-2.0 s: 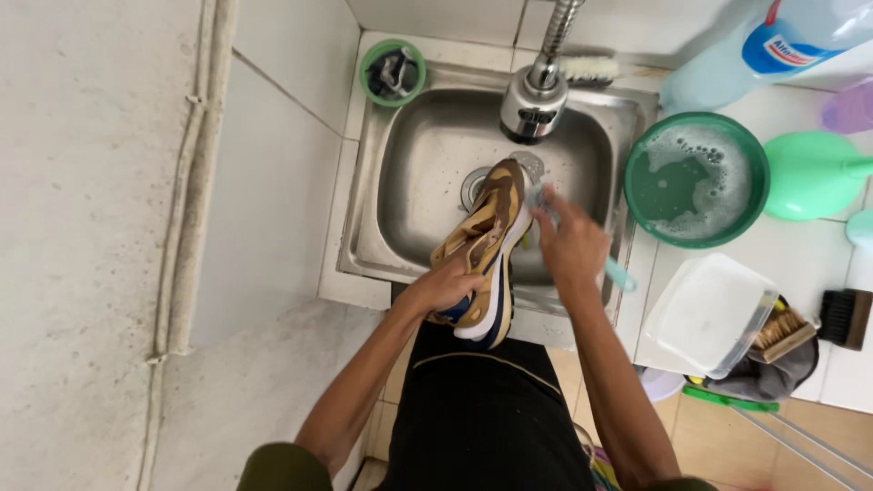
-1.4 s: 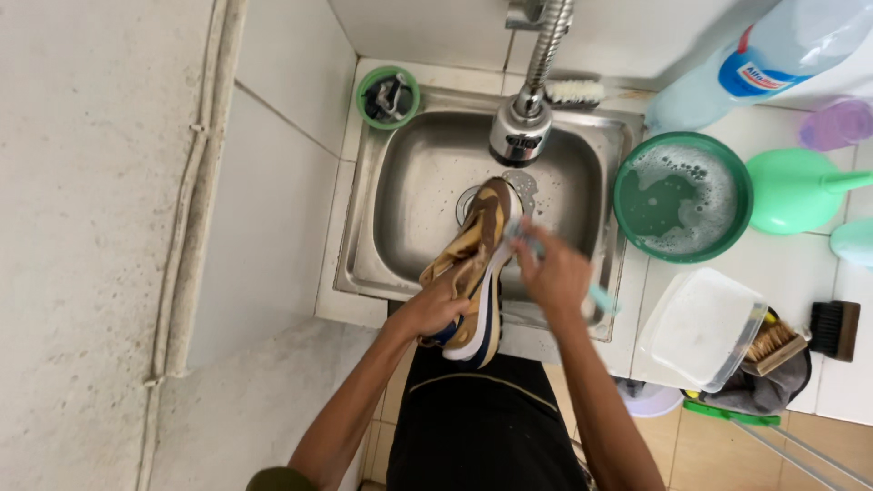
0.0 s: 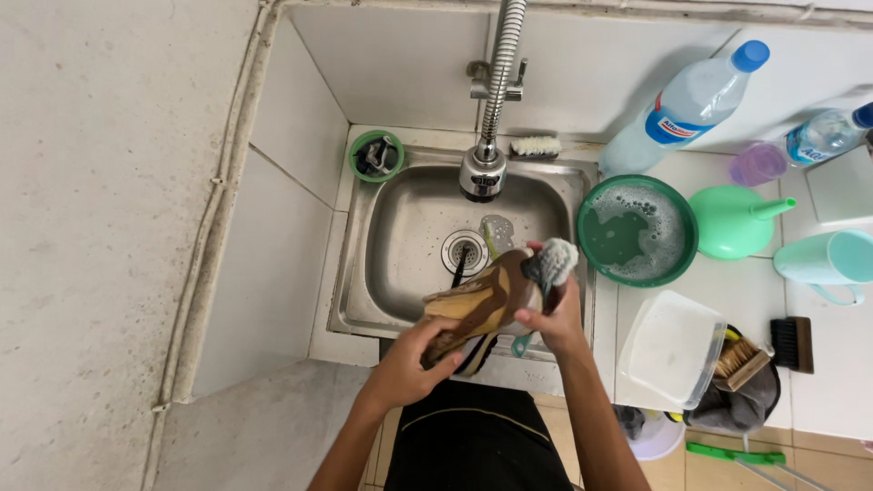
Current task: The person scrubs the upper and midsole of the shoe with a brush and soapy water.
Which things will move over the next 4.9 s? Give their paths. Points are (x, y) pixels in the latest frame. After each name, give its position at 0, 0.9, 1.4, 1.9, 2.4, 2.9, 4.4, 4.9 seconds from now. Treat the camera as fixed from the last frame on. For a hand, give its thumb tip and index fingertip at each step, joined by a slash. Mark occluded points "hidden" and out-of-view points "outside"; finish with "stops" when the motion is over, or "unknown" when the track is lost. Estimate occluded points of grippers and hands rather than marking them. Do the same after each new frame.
tan and navy sneaker: (477, 308) (483, 291) (471, 305) (456, 301) (464, 298) (481, 295) (456, 324) (475, 326)
teal-handled scrub brush: (546, 289) (623, 258) (619, 247) (595, 313) (583, 318) (648, 286) (557, 356) (514, 380)
left hand: (464, 357)/(468, 333) (494, 313)/(479, 286) (508, 328)/(490, 300) (531, 326)/(518, 295) (540, 330)/(523, 289) (510, 341)/(505, 306) (467, 389)/(458, 366) (467, 392)/(457, 367)
right hand: (517, 315)/(528, 249) (610, 244)/(614, 230) (604, 236)/(618, 227) (542, 318)/(538, 301) (536, 329)/(536, 317) (615, 258)/(627, 250) (511, 358)/(513, 337) (467, 388)/(472, 360)

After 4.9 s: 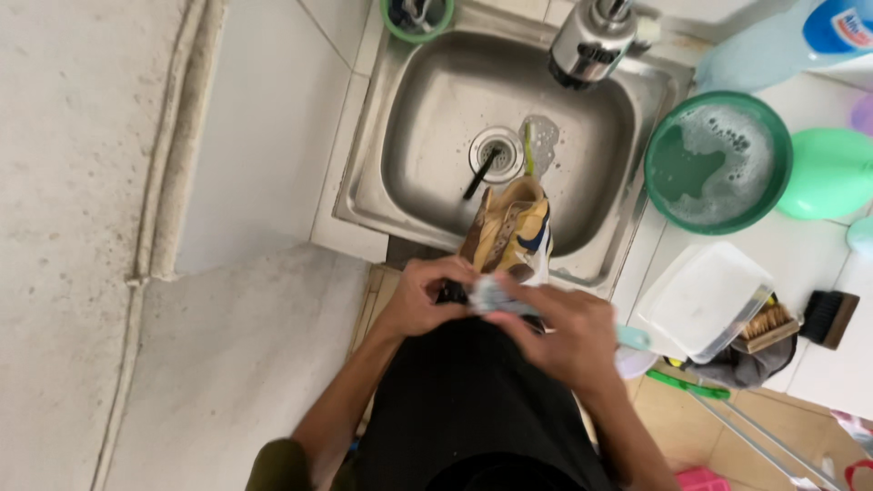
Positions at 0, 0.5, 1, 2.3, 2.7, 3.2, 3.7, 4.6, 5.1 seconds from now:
tan and navy sneaker: (507, 245) (492, 260) (493, 251) (465, 249) (471, 233) (470, 223) (457, 226) (501, 244) (503, 234)
teal-handled scrub brush: (543, 314) (542, 322) (568, 310) (661, 214) (690, 225) (528, 299) (507, 310) (612, 239) (616, 249)
left hand: (485, 314)/(478, 286) (443, 312)/(438, 280) (444, 299)/(432, 267) (503, 201)/(473, 182) (487, 192)/(473, 173) (484, 184)/(467, 165) (463, 186)/(448, 168) (515, 242)/(516, 178) (510, 241)/(516, 187)
right hand: (487, 311)/(500, 284) (480, 323)/(498, 291) (523, 291)/(540, 272) (642, 204)/(671, 193) (672, 193)/(689, 183) (481, 301)/(494, 292) (465, 319)/(466, 296) (557, 220)/(569, 210) (563, 236)/(580, 223)

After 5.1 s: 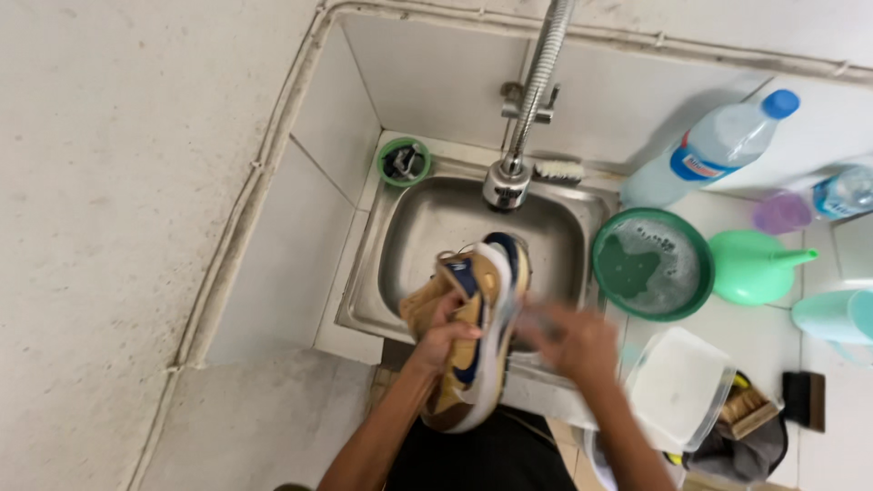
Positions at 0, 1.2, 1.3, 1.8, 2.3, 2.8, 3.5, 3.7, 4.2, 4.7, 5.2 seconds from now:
tan and navy sneaker: (475, 331) (461, 333) (452, 331) (438, 313) (445, 321) (456, 333) (473, 315) (501, 313) (462, 290) (423, 294) (414, 309)
teal-handled scrub brush: (562, 334) (558, 279) (541, 322) (510, 387) (520, 365) (545, 294) (591, 303) (567, 311) (641, 316) (558, 336) (547, 323)
left hand: (480, 337)/(482, 292) (465, 342)/(476, 289) (454, 328)/(459, 281) (441, 315)/(440, 274) (451, 330)/(449, 286) (467, 350)/(468, 299) (468, 343)/(486, 289) (511, 360)/(518, 323) (529, 295)/(491, 318) (502, 254)/(499, 270) (489, 275)/(474, 305)
right hand: (518, 326)/(530, 315) (519, 272)/(529, 250) (500, 311)/(511, 303) (468, 390)/(471, 373) (477, 366)/(489, 349) (502, 287)/(514, 269) (551, 315)/(576, 238) (547, 329)/(544, 255) (615, 281)/(628, 275) (523, 310)/(534, 288) (515, 287)/(526, 267)

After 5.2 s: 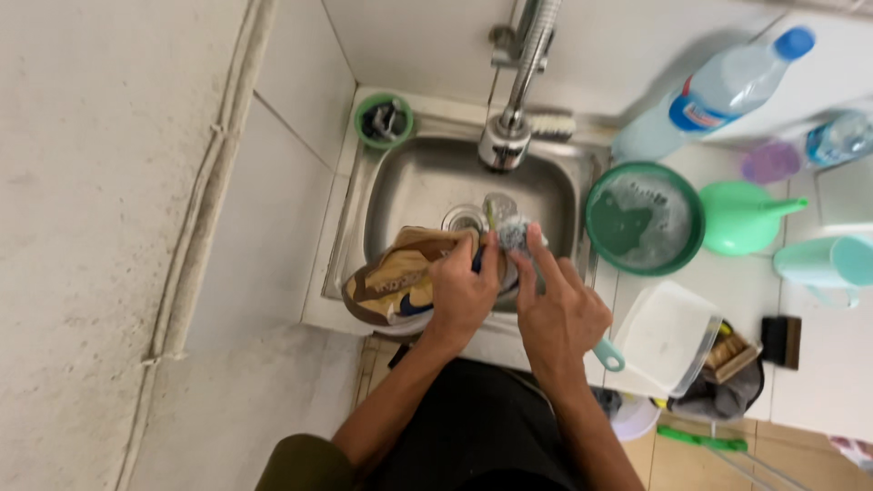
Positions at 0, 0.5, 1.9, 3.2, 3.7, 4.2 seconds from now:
tan and navy sneaker: (413, 277) (422, 255) (443, 272) (466, 302) (465, 320) (462, 317)
teal-handled scrub brush: (554, 286) (575, 326) (599, 315) (547, 311) (530, 334) (527, 365)
left hand: (493, 239)/(477, 271) (472, 283)/(456, 310) (491, 258)/(484, 283) (455, 297)/(430, 311) (458, 341)/(436, 358) (444, 335)/(420, 353)
right hand: (520, 250)/(532, 228) (525, 334)/(527, 304) (564, 318)/(568, 291) (524, 314)/(521, 283) (497, 335)/(496, 316) (489, 382)/(489, 365)

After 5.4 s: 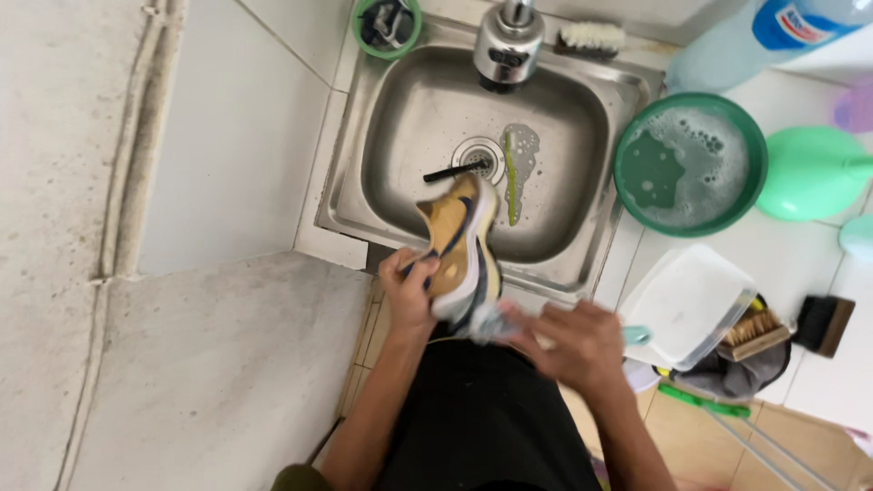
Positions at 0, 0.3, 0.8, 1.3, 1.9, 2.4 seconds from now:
tan and navy sneaker: (461, 252) (468, 284) (469, 274) (462, 252) (459, 285) (454, 281)
teal-handled scrub brush: (548, 329) (525, 333) (549, 316) (539, 333) (515, 337) (569, 287)
left hand: (438, 258)/(422, 267) (430, 305)/(411, 306) (452, 293)/(426, 306) (466, 271)/(439, 286) (423, 291)/(390, 301) (413, 300)/(395, 305)
right hand: (506, 331)/(506, 319) (477, 334)/(482, 316) (490, 306)/(497, 288) (487, 326)/(495, 305) (469, 345)/(472, 312) (513, 262)/(525, 243)

